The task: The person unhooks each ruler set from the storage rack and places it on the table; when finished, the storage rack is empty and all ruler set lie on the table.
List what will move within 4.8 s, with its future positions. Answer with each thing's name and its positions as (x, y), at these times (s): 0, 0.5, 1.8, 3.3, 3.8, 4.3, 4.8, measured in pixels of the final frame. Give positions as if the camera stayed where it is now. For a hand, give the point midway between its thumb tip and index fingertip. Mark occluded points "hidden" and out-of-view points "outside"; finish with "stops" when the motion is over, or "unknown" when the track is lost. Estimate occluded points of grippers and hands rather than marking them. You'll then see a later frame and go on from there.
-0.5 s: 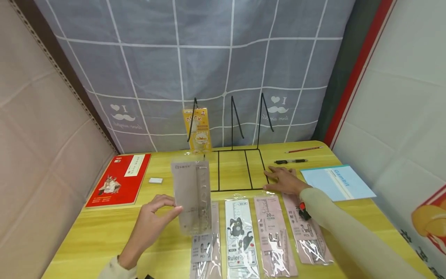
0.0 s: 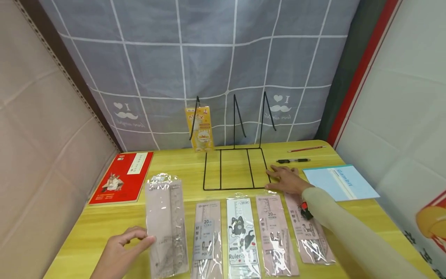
pink ruler set in clear wrapper: (167, 227) (162, 240) (173, 240) stops
left hand: (154, 240) (147, 254) (158, 255) (180, 140) (189, 129) (192, 130) (191, 137)

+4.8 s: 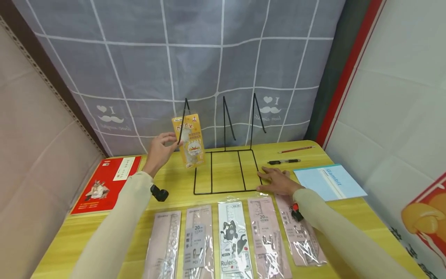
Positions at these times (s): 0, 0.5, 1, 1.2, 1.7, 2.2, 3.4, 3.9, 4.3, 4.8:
yellow duck ruler set: (189, 140) (187, 149) (185, 163) (185, 168) (185, 181) (183, 191) (171, 168) (172, 172) (172, 176) (173, 178)
left hand: (180, 141) (177, 151) (174, 166) (173, 171) (171, 181) (169, 189) (161, 162) (162, 167) (161, 171) (162, 173)

